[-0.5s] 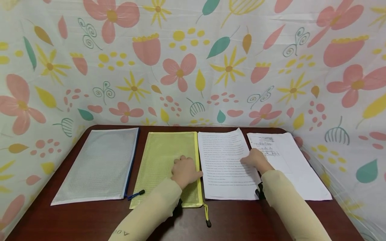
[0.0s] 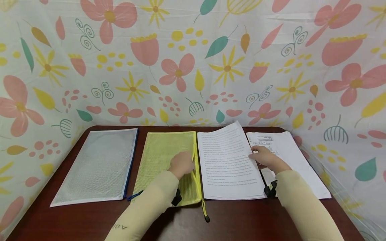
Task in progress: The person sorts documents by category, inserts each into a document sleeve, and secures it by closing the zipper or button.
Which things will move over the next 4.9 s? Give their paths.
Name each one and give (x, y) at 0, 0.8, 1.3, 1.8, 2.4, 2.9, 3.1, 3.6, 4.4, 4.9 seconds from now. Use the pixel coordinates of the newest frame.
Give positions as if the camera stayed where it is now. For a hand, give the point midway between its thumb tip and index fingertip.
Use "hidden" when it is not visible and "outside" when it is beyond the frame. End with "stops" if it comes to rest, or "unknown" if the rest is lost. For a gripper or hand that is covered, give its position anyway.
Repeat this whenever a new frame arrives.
yellow mesh zipper pouch: (168, 167) (165, 160) stops
stack of printed text pages: (229, 162) (229, 148) (225, 152) (221, 157) (221, 157) (220, 156) (220, 157) (218, 156) (213, 157) (212, 161)
left hand: (196, 165) (190, 160) (190, 160) (192, 160) stops
right hand: (255, 154) (257, 148) (253, 151) (249, 153) (248, 154) (247, 155) (248, 156) (244, 153) (240, 152) (241, 155)

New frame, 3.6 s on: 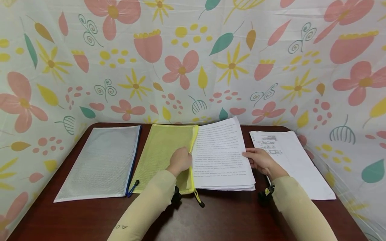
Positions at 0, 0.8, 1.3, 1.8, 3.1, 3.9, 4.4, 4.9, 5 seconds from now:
stack of printed text pages: (221, 155) (216, 156) (214, 160) (215, 157) (208, 156) (205, 156) (203, 157) stops
right hand: (248, 152) (244, 152) (244, 154) (245, 153) (239, 152) (235, 152) (233, 152) stops

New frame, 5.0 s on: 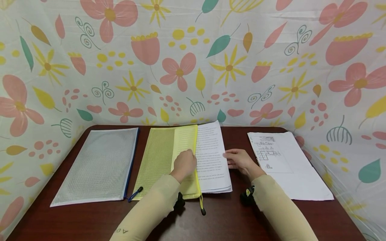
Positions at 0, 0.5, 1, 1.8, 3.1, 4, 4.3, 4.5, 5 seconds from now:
stack of printed text pages: (199, 158) (197, 158) (195, 158) (193, 158) (184, 159) (181, 158) (179, 158) (178, 159) (175, 159)
right hand: (230, 154) (228, 153) (226, 153) (224, 153) (215, 155) (214, 155) (212, 155) (210, 155) (206, 155)

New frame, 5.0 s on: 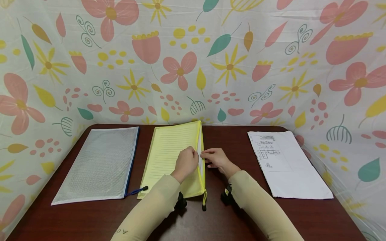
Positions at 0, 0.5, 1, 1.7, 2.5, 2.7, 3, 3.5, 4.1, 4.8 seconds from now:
left hand: (202, 155) (202, 154) (201, 153) (200, 150) (205, 171) stops
right hand: (207, 154) (205, 154) (209, 161) (208, 186) (213, 187) (214, 188) (214, 191) (214, 190) (212, 184) (211, 178)

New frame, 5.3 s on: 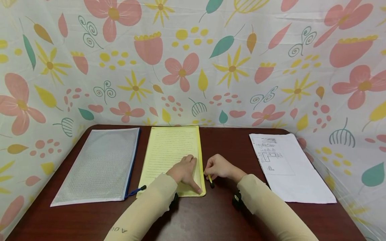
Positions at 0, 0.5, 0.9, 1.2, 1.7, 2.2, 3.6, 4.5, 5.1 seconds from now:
right hand: (211, 174) (211, 169) (210, 166) (209, 165) (208, 163) (207, 160) (206, 150) (206, 144) (206, 140)

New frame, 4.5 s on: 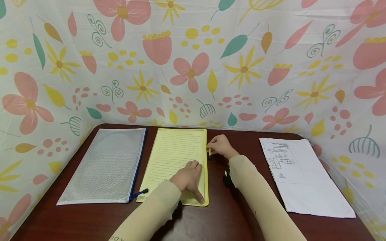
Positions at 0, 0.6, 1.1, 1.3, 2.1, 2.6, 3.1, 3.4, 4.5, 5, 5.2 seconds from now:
left hand: (209, 183) (209, 183) (209, 183) (209, 183) (209, 183) (209, 183) (210, 183) (210, 182) (174, 149) (161, 151) (158, 152)
right hand: (213, 147) (213, 143) (214, 139) (214, 138) (213, 131) (214, 128) (215, 130) (216, 136) (245, 141) (262, 144) (265, 145)

